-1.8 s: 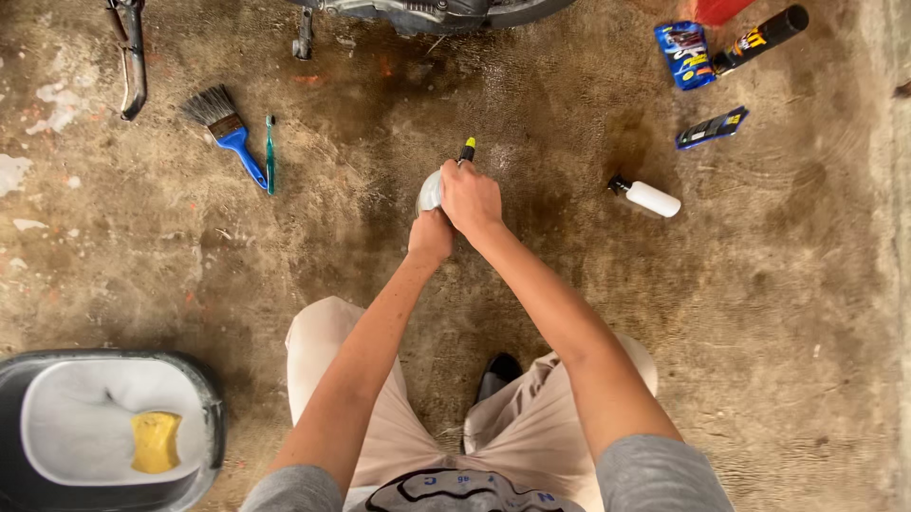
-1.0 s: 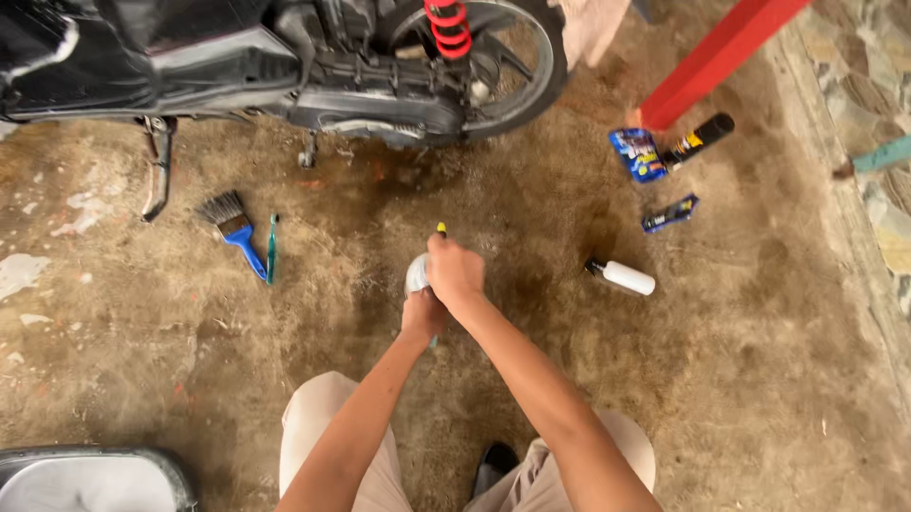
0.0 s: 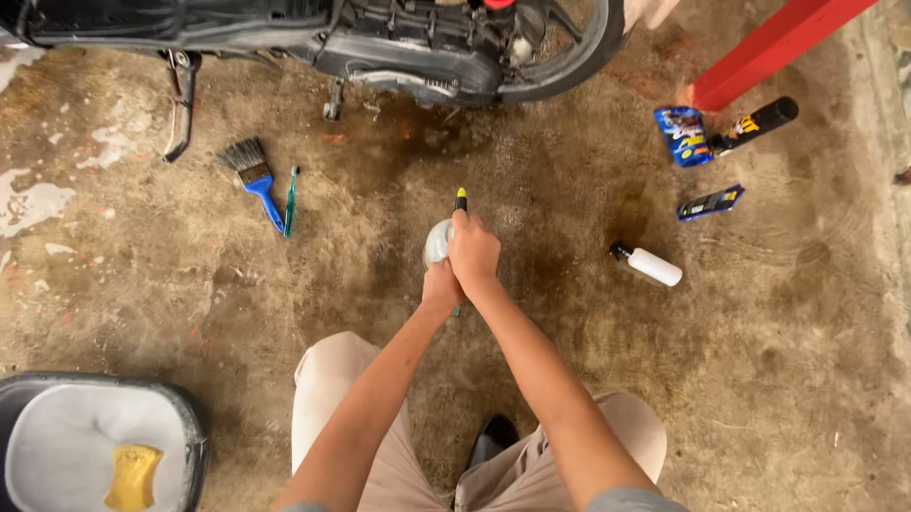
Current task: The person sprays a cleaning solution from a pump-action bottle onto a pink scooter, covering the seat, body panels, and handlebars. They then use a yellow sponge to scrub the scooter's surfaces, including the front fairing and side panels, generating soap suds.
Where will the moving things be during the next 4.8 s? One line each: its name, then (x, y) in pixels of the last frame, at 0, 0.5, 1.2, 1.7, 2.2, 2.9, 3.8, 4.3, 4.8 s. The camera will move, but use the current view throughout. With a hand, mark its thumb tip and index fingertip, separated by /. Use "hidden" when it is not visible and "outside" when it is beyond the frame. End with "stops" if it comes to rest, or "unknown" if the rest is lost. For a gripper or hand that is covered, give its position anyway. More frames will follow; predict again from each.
left hand: (468, 280)/(459, 273) (430, 306)/(419, 289) unknown
right hand: (451, 221)/(459, 217) (453, 242)/(459, 251) unknown

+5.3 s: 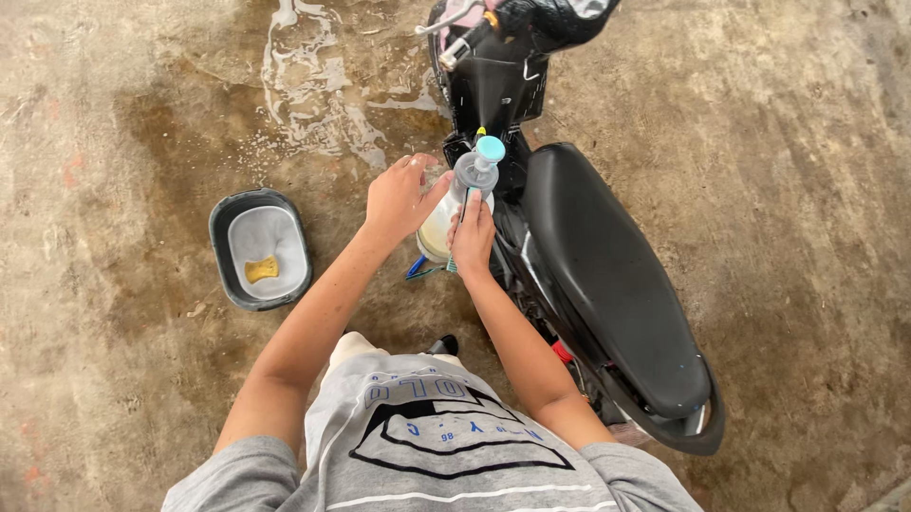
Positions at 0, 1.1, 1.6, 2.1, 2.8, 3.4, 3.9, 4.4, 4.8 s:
pump spray bottle with teal knob: (460, 202) (359, 93) outside outside outside outside outside outside outside
left hand: (449, 176)/(433, 164) (368, 39)/(358, 40) outside outside outside outside outside outside outside
right hand: (475, 193)/(457, 214) (342, 120)/(360, 127) (341, 7)/(354, 29) outside outside outside outside outside outside

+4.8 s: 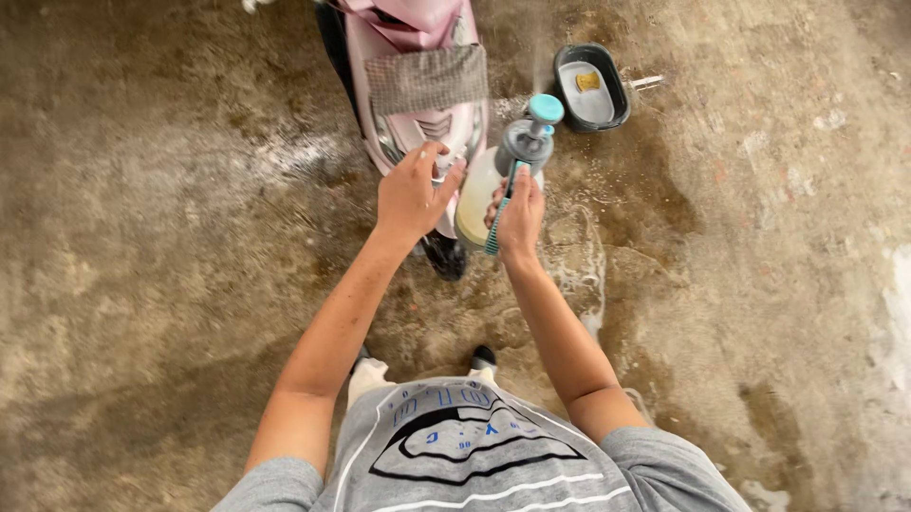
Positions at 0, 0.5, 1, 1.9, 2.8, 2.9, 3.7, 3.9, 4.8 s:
pump spray bottle with teal knob: (504, 176) (423, 144) (374, 120) (169, 130) (170, 115) (169, 114) (175, 130) (188, 130) (130, 37)
left hand: (462, 166)/(444, 153) (341, 134)/(334, 123) (318, 91)/(316, 84) (121, 52)/(132, 33) (102, 51)/(112, 35) (99, 50)/(109, 35) (122, 18)/(106, 6) (150, 38)/(143, 36) outside
right hand: (527, 168)/(505, 185) (455, 135)/(433, 149) (391, 114)/(376, 139) (184, 120)/(175, 145) (179, 108)/(170, 131) (181, 105)/(173, 129) (213, 162)/(227, 174) (199, 162)/(214, 176) (134, 61)/(152, 76)

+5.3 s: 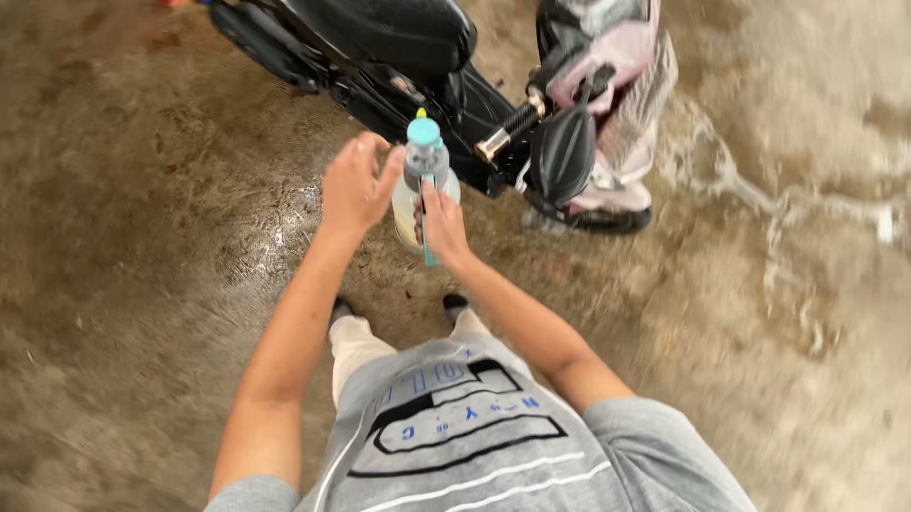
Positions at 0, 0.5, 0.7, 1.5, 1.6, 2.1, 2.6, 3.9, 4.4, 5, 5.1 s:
pump spray bottle with teal knob: (424, 185) (375, 187) (348, 195) (223, 197) (209, 166) (146, 35) (164, 6) (198, 47) (228, 122) (237, 147) (237, 146)
left hand: (402, 150)/(384, 154) (352, 136)/(347, 125) (324, 166)/(324, 152) (167, 166)/(183, 152) (145, 131)/(166, 123) outside outside outside (178, 49)/(188, 43) (212, 91)/(219, 85) (210, 87)/(218, 81)
right hand: (430, 186)/(420, 212) (392, 196)/(365, 206) (361, 201)/(334, 207) (233, 193)/(215, 197) (215, 164)/(201, 169) (155, 39)/(142, 47) outside/(161, 12) (209, 45)/(195, 50) (246, 119)/(226, 123) (256, 139)/(236, 144) (254, 139)/(234, 145)

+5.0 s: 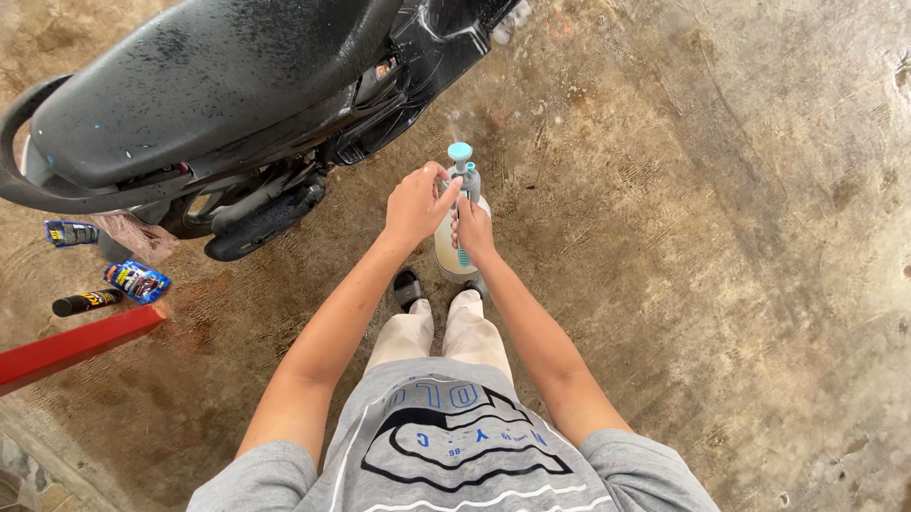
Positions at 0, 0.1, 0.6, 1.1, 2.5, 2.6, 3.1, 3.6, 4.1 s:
pump spray bottle with teal knob: (461, 216) (459, 217) (461, 217) (462, 206) (464, 195) (462, 200) (474, 197) (481, 204) (514, 202)
left hand: (459, 183)/(443, 182) (454, 183)/(439, 181) (470, 189)/(449, 164) (493, 113)/(473, 127) (441, 159)/(422, 148) (448, 160)/(428, 150) (467, 176)/(450, 165) (495, 174)/(480, 162) (528, 151)/(511, 143)
right hand: (462, 195)/(456, 218) (461, 197)/(455, 221) (445, 217)/(451, 231) (445, 216)/(450, 223) (477, 171)/(465, 197) (473, 173)/(462, 198) (489, 171)/(473, 191) (494, 178)/(478, 199) (522, 171)/(511, 194)

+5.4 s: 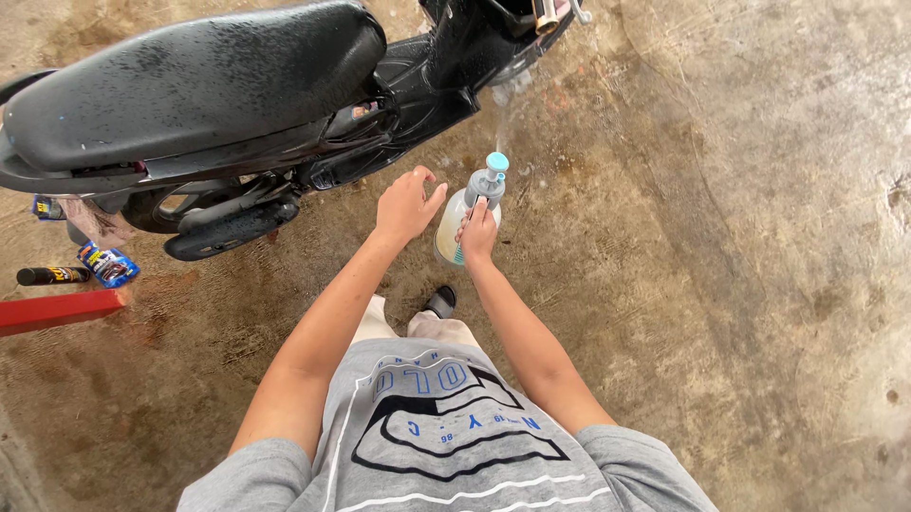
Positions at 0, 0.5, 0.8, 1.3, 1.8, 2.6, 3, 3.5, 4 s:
pump spray bottle with teal knob: (473, 210) (451, 190) (434, 192) (401, 176) (335, 118) (308, 79) (300, 51) (280, 38) (283, 39)
left hand: (443, 188)/(430, 181) (421, 182)/(408, 176) (405, 177)/(391, 173) (352, 123)/(342, 119) (315, 86)/(313, 82) (278, 42)/(280, 42) (259, 24)/(260, 25) (249, 12)/(252, 18) (247, 4)/(241, 15)
right hand: (484, 197)/(467, 214) (462, 164)/(445, 185) (446, 167)/(432, 189) (408, 157)/(397, 178) (344, 131)/(329, 144) (310, 85)/(295, 101) (303, 44)/(288, 65) (283, 29)/(271, 57) (285, 36)/(274, 64)

